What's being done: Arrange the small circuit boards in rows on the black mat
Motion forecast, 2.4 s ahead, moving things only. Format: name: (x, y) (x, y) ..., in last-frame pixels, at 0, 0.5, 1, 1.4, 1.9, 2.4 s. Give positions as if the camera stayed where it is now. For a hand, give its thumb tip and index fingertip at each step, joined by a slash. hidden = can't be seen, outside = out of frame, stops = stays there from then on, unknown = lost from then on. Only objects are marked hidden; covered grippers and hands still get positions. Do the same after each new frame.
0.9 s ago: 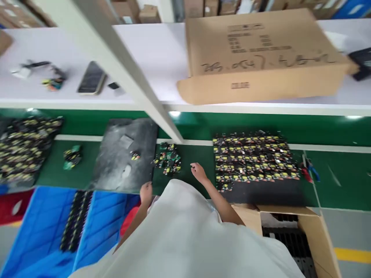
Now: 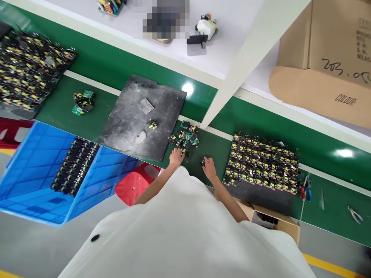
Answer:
small circuit board with yellow parts: (203, 162) (208, 163) (200, 166) (198, 159) (194, 159) (191, 157)
right hand: (201, 164)/(203, 158) (207, 164)/(210, 158) (197, 168)/(199, 163) (196, 162)/(199, 160) (191, 160)/(196, 158) (186, 158)/(193, 155)

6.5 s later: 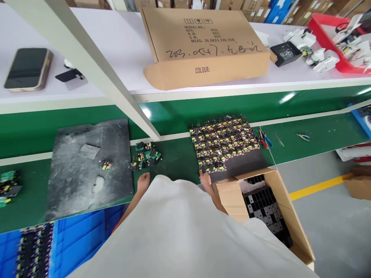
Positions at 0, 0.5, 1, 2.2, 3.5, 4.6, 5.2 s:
small circuit board with yellow parts: hidden hidden hidden (149, 178) (164, 180) (153, 190) (151, 189)
small circuit board with yellow parts: hidden hidden hidden (137, 186) (146, 183) stops
left hand: (152, 173)/(150, 173) (151, 175)/(149, 174) (141, 174)/(137, 172) (143, 186)/(143, 179) (147, 178)/(147, 176) (146, 189)/(148, 188) (144, 189)/(144, 187)

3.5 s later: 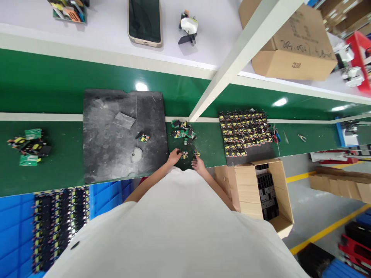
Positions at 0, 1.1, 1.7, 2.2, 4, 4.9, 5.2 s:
small circuit board with yellow parts: (197, 155) (187, 162) (185, 162) (185, 161) (260, 151) (249, 148) (253, 147)
left hand: (182, 152)/(180, 150) (182, 161)/(181, 160) (180, 160)/(177, 159) (180, 163)/(176, 162) (181, 149)/(179, 149) (194, 150)/(191, 151) (194, 151)/(191, 152)
right hand: (189, 159)/(190, 160) (186, 165)/(188, 160) (184, 164)/(184, 159) (187, 163)/(180, 156) (255, 148)/(258, 148) (247, 146)/(249, 145) (248, 147)/(250, 146)

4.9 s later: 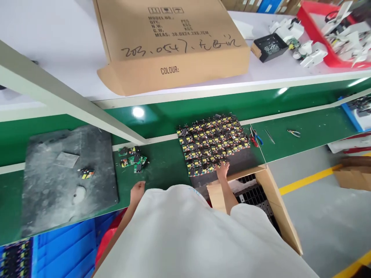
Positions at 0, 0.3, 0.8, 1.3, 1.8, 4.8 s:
small circuit board with yellow parts: hidden hidden hidden (134, 167) (137, 177) (117, 199)
small circuit board with yellow parts: hidden hidden hidden (142, 165) (150, 164) (204, 190)
left hand: (146, 182)/(145, 182) (146, 183)/(145, 183) (141, 185)/(140, 184) (142, 175)/(138, 172) (136, 177)/(135, 176) (121, 190)/(125, 190)
right hand: (217, 163)/(220, 160) (218, 164)/(221, 161) (179, 163)/(181, 160) (138, 165)/(141, 162) (147, 168)/(150, 164) (209, 192)/(208, 189)

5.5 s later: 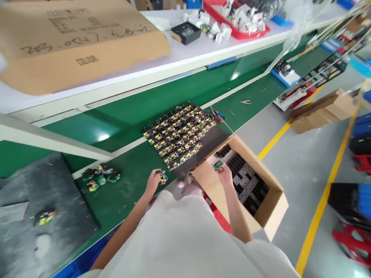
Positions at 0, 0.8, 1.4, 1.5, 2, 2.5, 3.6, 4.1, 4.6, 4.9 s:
small circuit board with yellow parts: (162, 177) (206, 136) (203, 136) (205, 136) (210, 137) (206, 137) hidden hidden hidden hidden
small circuit board with yellow parts: (218, 165) (213, 138) (210, 137) (211, 136) (214, 135) (211, 135) (207, 137) hidden hidden hidden
small circuit board with yellow parts: hidden hidden hidden hidden hidden hidden (90, 190) (90, 190) (93, 200) (97, 190)
small circuit board with yellow parts: hidden hidden hidden hidden hidden hidden (112, 181) (112, 181) (112, 183) (124, 182)
left hand: (162, 169)/(162, 169) (211, 139)/(209, 136) (204, 136)/(204, 132) (206, 135)/(205, 132) (211, 137)/(209, 135) (210, 140)/(208, 133) (173, 168)/(168, 167) (139, 196)/(138, 197) (95, 203)/(92, 201) (95, 190)/(90, 187)
right hand: (222, 162)/(219, 162) (213, 140)/(213, 138) (209, 137)/(210, 135) (210, 136)/(211, 134) (213, 135)/(215, 134) (211, 136)/(212, 134) (207, 139)/(208, 140) (157, 173)/(158, 170) (110, 192)/(105, 188) (118, 187)/(116, 183)

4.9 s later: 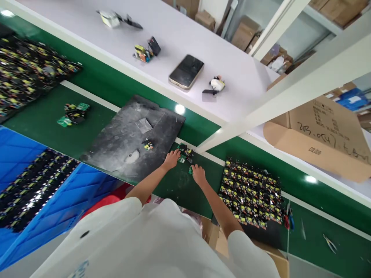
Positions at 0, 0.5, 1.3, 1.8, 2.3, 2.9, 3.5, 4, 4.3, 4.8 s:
small circuit board with yellow parts: (177, 154) (177, 168) (172, 172) (169, 170) (219, 176) (275, 217) (271, 214) hidden hidden hidden
small circuit board with yellow parts: (191, 170) (200, 179) (203, 173) (206, 170) (254, 222) (286, 244) (283, 220) hidden hidden hidden
left hand: (181, 158)/(181, 152) (179, 174)/(181, 168) (173, 176)/(172, 170) (174, 177)/(173, 173) (231, 189)/(229, 184) (287, 227)/(288, 224) (280, 223)/(284, 220) (249, 199)/(247, 192) (242, 200)/(241, 192) (231, 201)/(230, 193)
right hand: (190, 172)/(191, 167) (201, 179)/(204, 175) (193, 180)/(197, 176) (207, 171)/(209, 169) (262, 222)/(258, 218) (297, 245)/(294, 243) (289, 223)/(291, 218) (289, 227)/(293, 218) (285, 226)/(288, 217) (280, 223)/(282, 222)

